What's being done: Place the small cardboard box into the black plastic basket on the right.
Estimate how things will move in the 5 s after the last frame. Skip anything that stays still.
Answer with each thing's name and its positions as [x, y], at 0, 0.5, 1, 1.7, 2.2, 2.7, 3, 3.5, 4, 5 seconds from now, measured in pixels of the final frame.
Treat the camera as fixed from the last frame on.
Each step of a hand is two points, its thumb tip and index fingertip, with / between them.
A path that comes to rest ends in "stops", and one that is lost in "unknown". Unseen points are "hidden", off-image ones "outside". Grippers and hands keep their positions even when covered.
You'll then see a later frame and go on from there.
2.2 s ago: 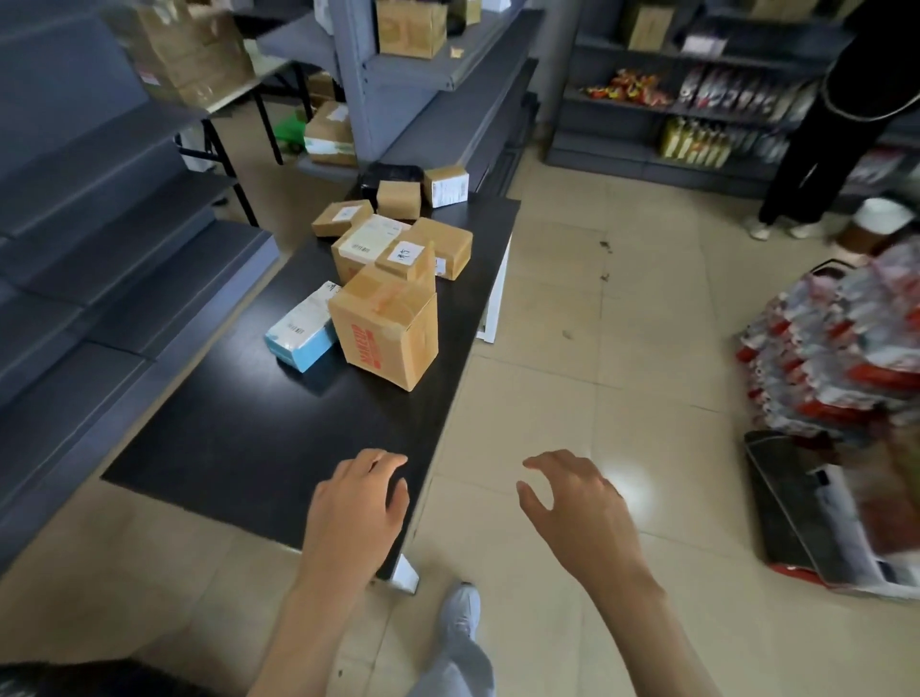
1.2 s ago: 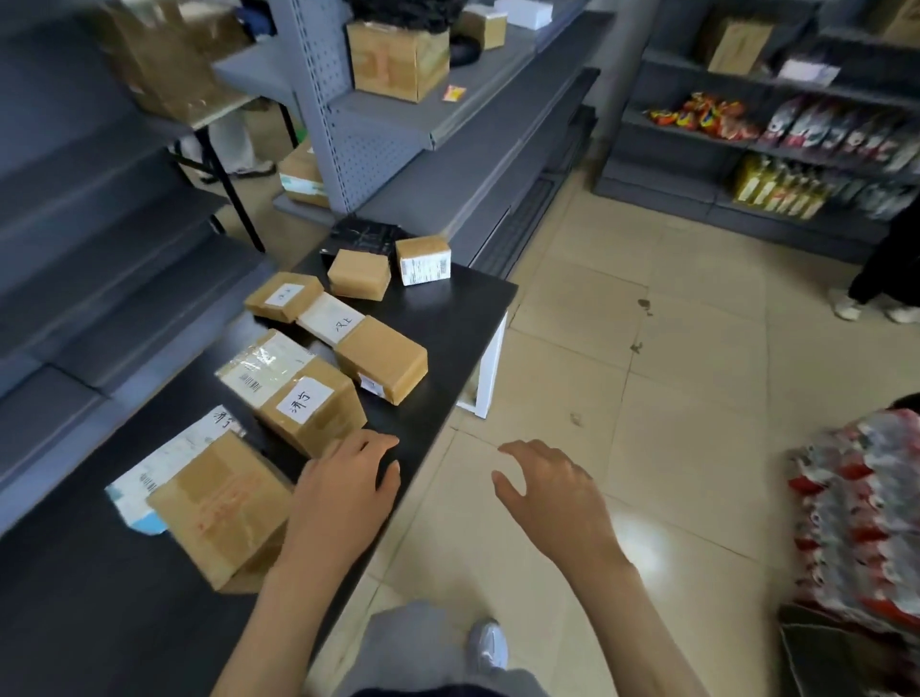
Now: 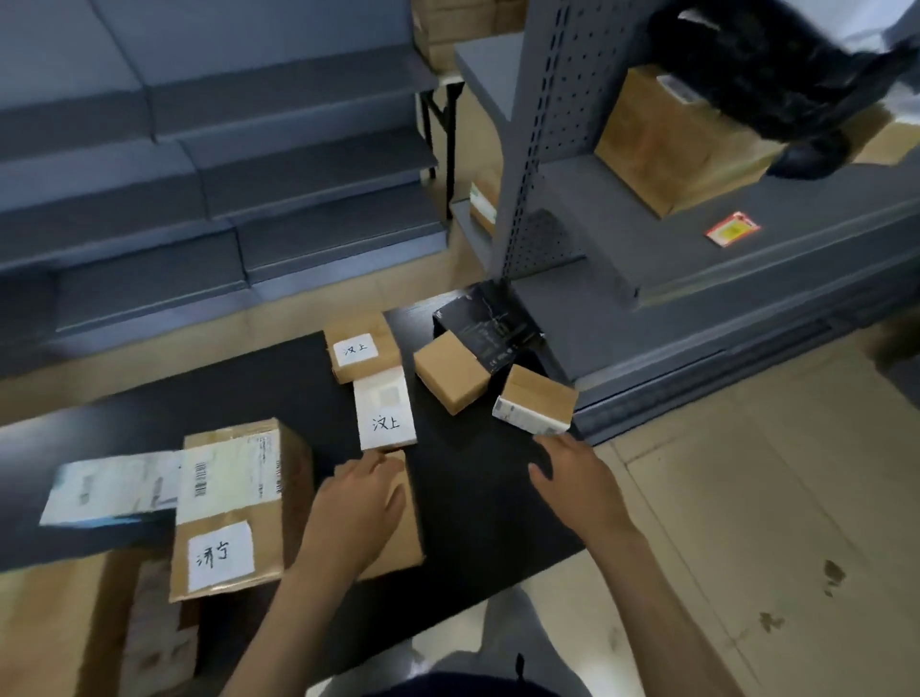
small cardboard box with white shipping label: [535, 401] [528, 401] [513, 407] [390, 447] [341, 480] [325, 485] [343, 483] [375, 462] [436, 424] [371, 547]
left hand: [403, 481]/[406, 459] [419, 516]/[412, 499] [428, 476]/[421, 453] [360, 486]/[337, 446] [288, 533]/[273, 490] [272, 543]/[261, 499] [301, 541]/[281, 494] [377, 521]/[313, 470] [451, 468]/[397, 434] [367, 625]/[335, 595]
right hand: [531, 462]/[538, 432] [548, 430]/[535, 384] [529, 432]/[534, 382] [422, 477]/[425, 421] [369, 514]/[366, 453] [354, 516]/[360, 468] [373, 509]/[377, 469] [415, 491]/[418, 444] [479, 444]/[477, 404] [439, 535]/[415, 518]

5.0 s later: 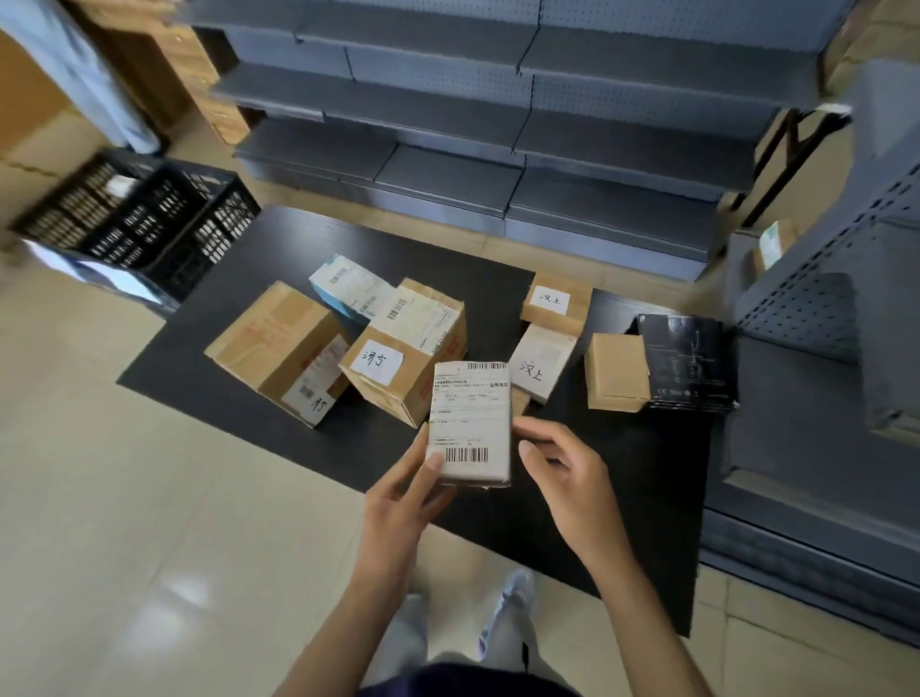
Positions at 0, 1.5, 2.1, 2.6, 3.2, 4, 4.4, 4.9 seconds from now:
small cardboard box with white shipping label: [470, 423] outside outside outside [57, 180] [165, 239] [186, 259] [200, 276]
left hand: [436, 458]/[430, 427] outside outside outside [25, 182]/[36, 181] [150, 236]/[157, 233] [175, 259]/[177, 253] [188, 274]/[197, 269]
right hand: [523, 449]/[516, 422] [37, 301]/[41, 295] outside [28, 213]/[35, 211] [83, 199]/[91, 199] [165, 234]/[187, 229] [171, 239]/[193, 234] [175, 241]/[193, 230]

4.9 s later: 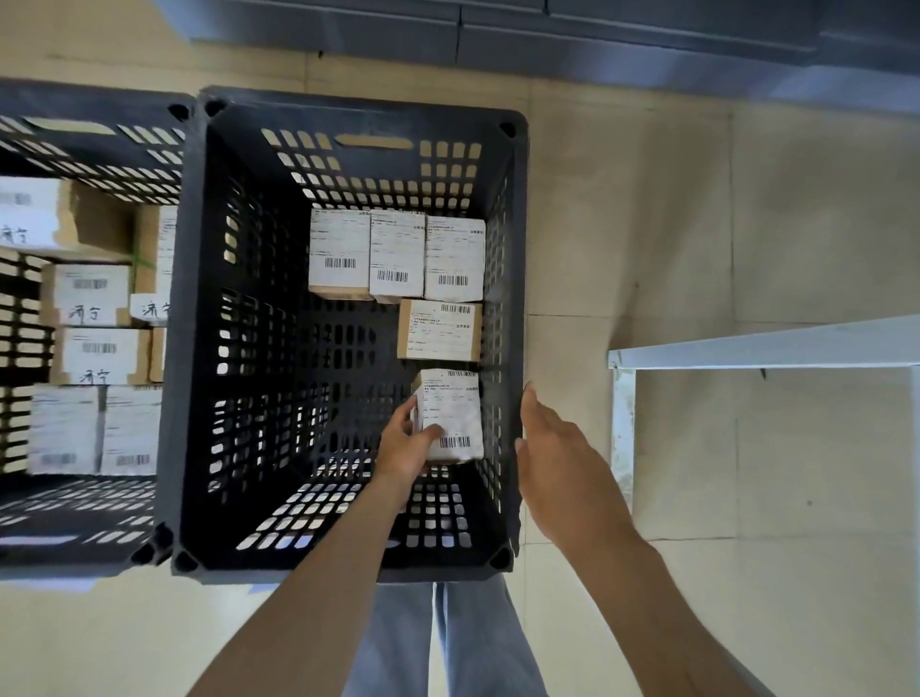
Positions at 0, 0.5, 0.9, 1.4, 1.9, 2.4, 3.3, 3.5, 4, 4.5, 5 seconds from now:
left hand: [442, 434]/[423, 398] [443, 442]/[422, 396] [443, 450]/[422, 398] [445, 429]/[415, 377] [426, 449]/[447, 374] [414, 493]/[418, 428] outside unknown
right hand: [523, 437]/[530, 373] [509, 440]/[529, 375] [515, 443]/[537, 376] [511, 441]/[534, 375] [512, 443]/[535, 376] [521, 460]/[546, 384] unknown

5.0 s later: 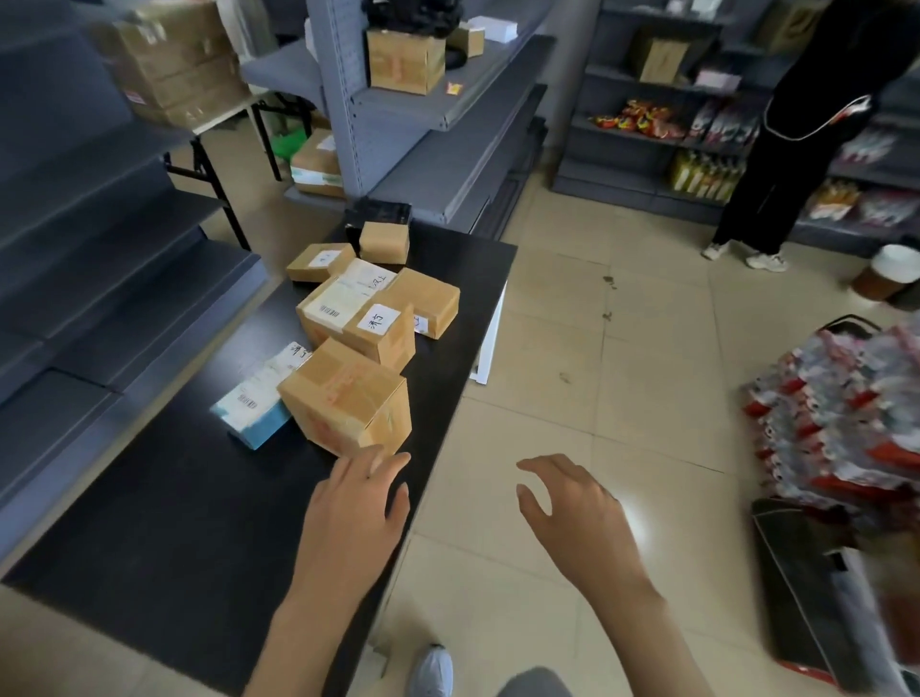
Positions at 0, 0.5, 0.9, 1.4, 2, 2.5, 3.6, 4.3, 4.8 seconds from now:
small brown cardboard box with wraparound label: [384, 241] [384, 241] [384, 241] [384, 241] [384, 241] [381, 238] [396, 226] stops
left hand: [402, 487]/[404, 453] [474, 346]/[470, 327] [463, 287]/[457, 275] [418, 260]/[412, 253] [404, 251]/[394, 255] [418, 252]/[406, 258] [407, 214]/[375, 232] [426, 218]/[368, 223] [422, 219]/[378, 212]
right hand: [524, 489]/[520, 466] [556, 335]/[549, 327] [527, 265]/[518, 263] [466, 228]/[460, 227] [413, 229]/[397, 220] [401, 249]/[389, 233] [421, 211]/[404, 207] [407, 222]/[394, 207] [423, 222]/[398, 196]

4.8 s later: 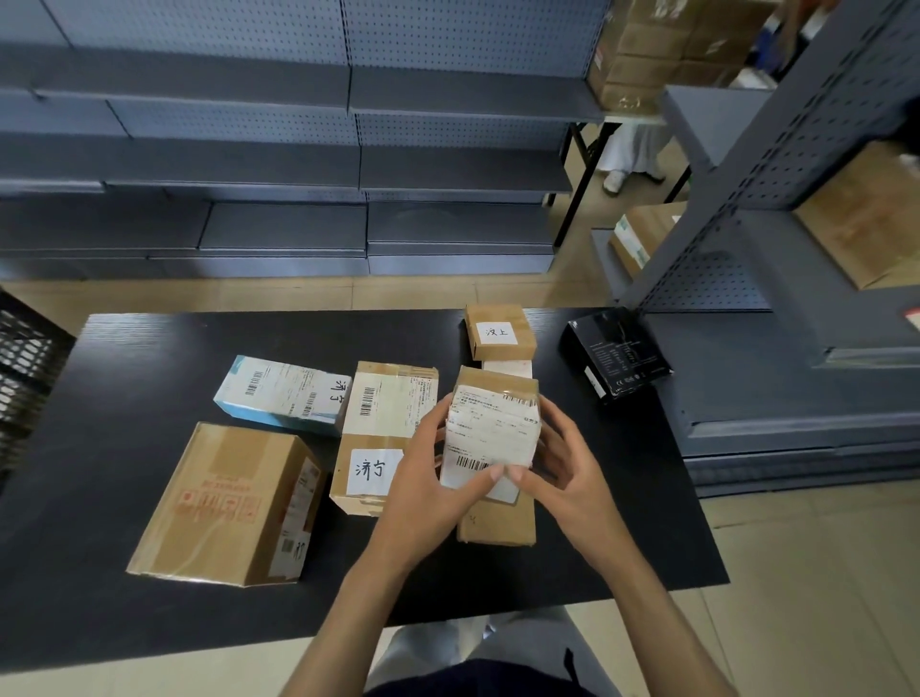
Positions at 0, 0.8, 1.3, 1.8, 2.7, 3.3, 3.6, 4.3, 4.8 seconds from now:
small brown cardboard box with wraparound label: [492, 433] [500, 440] [493, 435] [507, 432] [552, 394] [614, 387] [623, 395] [522, 500] outside
left hand: [503, 469]/[459, 398] [497, 480]/[466, 408] [502, 469]/[458, 411] [513, 473]/[480, 421] [545, 435]/[521, 401] [632, 428]/[606, 397] [641, 440]/[614, 410] [550, 569]/[497, 520] outside
right hand: [506, 472]/[536, 399] [537, 447]/[558, 400] [533, 439]/[549, 411] [544, 437]/[560, 406] [600, 426]/[608, 396] [684, 415]/[679, 391] [693, 424]/[689, 398] [580, 471]/[568, 453] outside

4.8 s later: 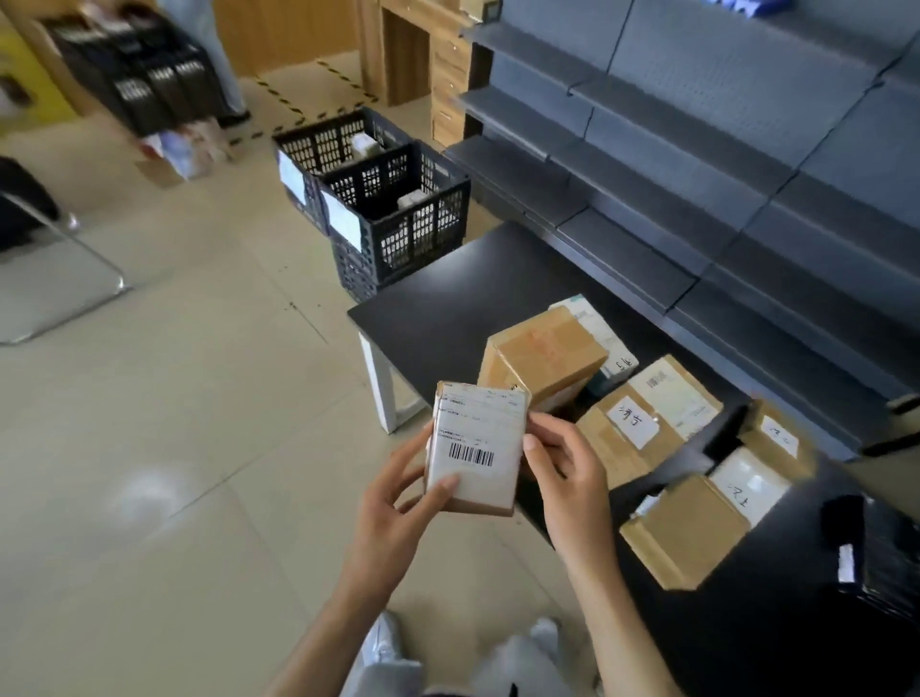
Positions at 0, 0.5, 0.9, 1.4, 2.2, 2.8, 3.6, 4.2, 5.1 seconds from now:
small brown cardboard box with wraparound label: [476, 447] [274, 358] [238, 242] [182, 158] [284, 88] [340, 99] [382, 204] [376, 222] [384, 223]
left hand: [455, 478]/[441, 425] [258, 382]/[246, 360] [222, 257]/[213, 245] [164, 164]/[166, 163] [268, 86]/[273, 88] [326, 98]/[332, 99] [373, 200]/[375, 202] [371, 219]/[371, 219] [391, 225]/[381, 216]
right hand: [530, 443]/[529, 421] [400, 368]/[402, 347] [319, 247]/[322, 235] [262, 174]/[268, 169] [345, 127]/[353, 127] [364, 120]/[371, 122] [399, 196]/[420, 197] [398, 201]/[424, 200] [394, 205]/[423, 195]

